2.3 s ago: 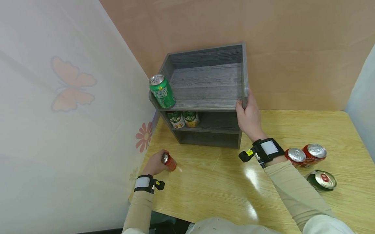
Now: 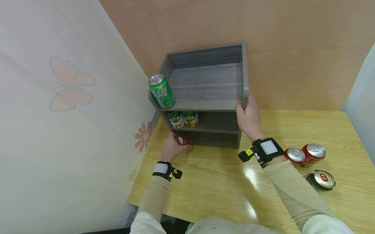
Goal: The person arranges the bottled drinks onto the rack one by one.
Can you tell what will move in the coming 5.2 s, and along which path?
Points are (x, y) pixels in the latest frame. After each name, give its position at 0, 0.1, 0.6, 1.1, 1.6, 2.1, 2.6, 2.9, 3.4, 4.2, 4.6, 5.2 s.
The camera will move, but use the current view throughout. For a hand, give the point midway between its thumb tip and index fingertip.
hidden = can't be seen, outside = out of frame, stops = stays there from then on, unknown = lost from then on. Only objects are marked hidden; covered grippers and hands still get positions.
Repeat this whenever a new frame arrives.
left hand: (186, 142) (185, 141) (185, 139) (187, 137) (188, 133) (188, 134) (190, 133) (190, 133) (188, 134) (187, 134) (186, 135) (169, 126)

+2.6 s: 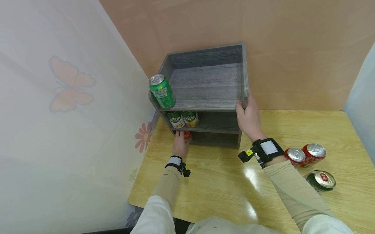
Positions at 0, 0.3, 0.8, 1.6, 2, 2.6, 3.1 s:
left hand: (190, 133) (190, 133) (188, 134) (187, 134) (187, 135) (169, 126) (155, 102)

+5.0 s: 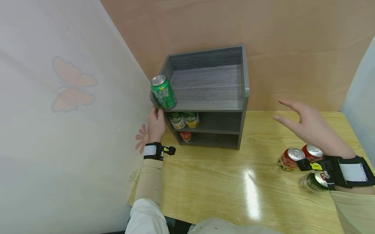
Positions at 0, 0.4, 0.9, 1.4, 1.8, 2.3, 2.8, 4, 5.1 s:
red drink can: (291, 159) (291, 159) (291, 159) (288, 159) (283, 159) (276, 159) (275, 159) (226, 157) (219, 138)
right hand: (282, 108) (286, 134) (292, 149) (292, 154) (287, 155) (282, 159) (281, 159) (234, 160) (226, 138)

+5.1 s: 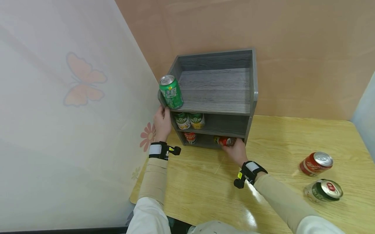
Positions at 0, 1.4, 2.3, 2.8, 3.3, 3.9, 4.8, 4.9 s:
red drink can: (224, 140) (220, 139) (218, 140) (218, 139) (212, 139) (205, 139) stops
right hand: (231, 141) (224, 137) (221, 138) (227, 131) (220, 131) (211, 135) stops

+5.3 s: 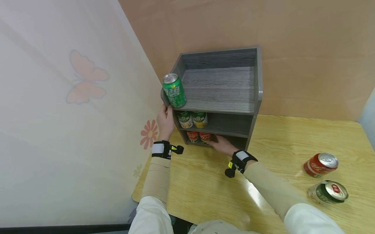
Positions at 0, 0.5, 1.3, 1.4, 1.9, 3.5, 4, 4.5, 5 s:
tall green and white can with gold lid: (328, 192) (328, 192) (328, 192) (328, 192) (328, 192) (327, 191) (327, 191) (326, 190) (317, 182)
right hand: (212, 136) (223, 142) (255, 145) (261, 145) (298, 150) (335, 193) (333, 192) (332, 192) (326, 181)

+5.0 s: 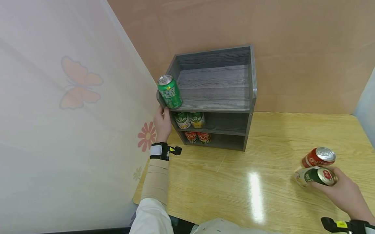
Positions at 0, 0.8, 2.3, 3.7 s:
tall green and white can with gold lid: (315, 177) (286, 156) (250, 143) (221, 129)
right hand: (325, 176) (293, 157) (255, 145) (225, 130)

